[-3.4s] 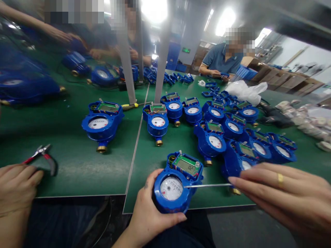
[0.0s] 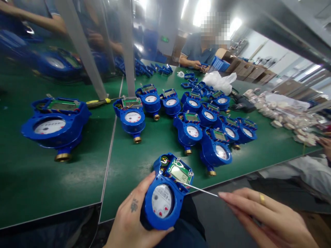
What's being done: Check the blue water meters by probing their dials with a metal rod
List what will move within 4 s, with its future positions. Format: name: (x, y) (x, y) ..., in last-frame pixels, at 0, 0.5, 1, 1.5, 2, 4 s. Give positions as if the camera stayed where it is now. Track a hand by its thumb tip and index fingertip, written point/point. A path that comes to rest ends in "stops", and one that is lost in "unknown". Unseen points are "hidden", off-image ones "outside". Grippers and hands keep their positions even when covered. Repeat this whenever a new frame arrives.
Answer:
thin metal rod with orange handle: (209, 193) (179, 210) (200, 206) (182, 206) (193, 223) (117, 140)
blue water meter: (167, 193) (173, 197) (174, 199) (180, 199) (178, 197) (87, 148)
clear plastic film: hidden hidden hidden (182, 205) (189, 220) hidden
left hand: (164, 220)/(152, 177) (166, 219)/(153, 178) (163, 222)/(154, 176) (168, 221)/(156, 177) (164, 218)/(154, 177) (61, 148)/(1, 141)
right hand: (230, 209)/(215, 201) (206, 220)/(191, 216) (217, 204)/(209, 204) (205, 219)/(193, 208) (212, 228)/(203, 223) (94, 152)/(114, 142)

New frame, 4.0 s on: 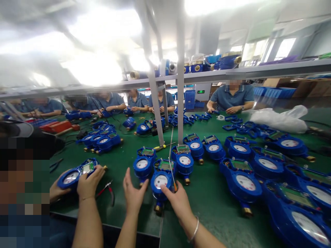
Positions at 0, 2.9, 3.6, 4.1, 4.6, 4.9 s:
thin metal rod with orange handle: (173, 179) outside hidden hidden hidden outside
blue water meter: (162, 182) (152, 166) stops
blue water meter: (183, 160) (191, 178) (217, 224) (221, 224) (220, 221) (218, 220)
left hand: (146, 179)/(128, 171) (194, 186)/(173, 171) (208, 245)/(196, 199) (211, 239)/(208, 207) (206, 206)/(194, 199) (196, 201)/(188, 197)
right hand: (162, 186)/(170, 181) outside unknown

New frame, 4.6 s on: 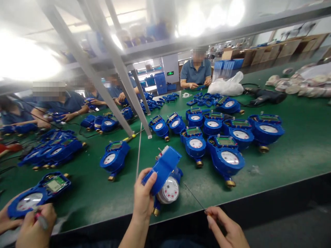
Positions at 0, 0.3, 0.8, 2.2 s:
thin metal rod with orange handle: hidden (200, 199) (152, 216) (160, 222)

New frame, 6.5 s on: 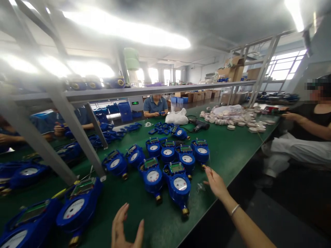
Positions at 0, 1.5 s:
thin metal rod with orange handle: (203, 167) (162, 239)
blue water meter: (152, 177) (121, 239)
right hand: (207, 168)/(203, 167) outside

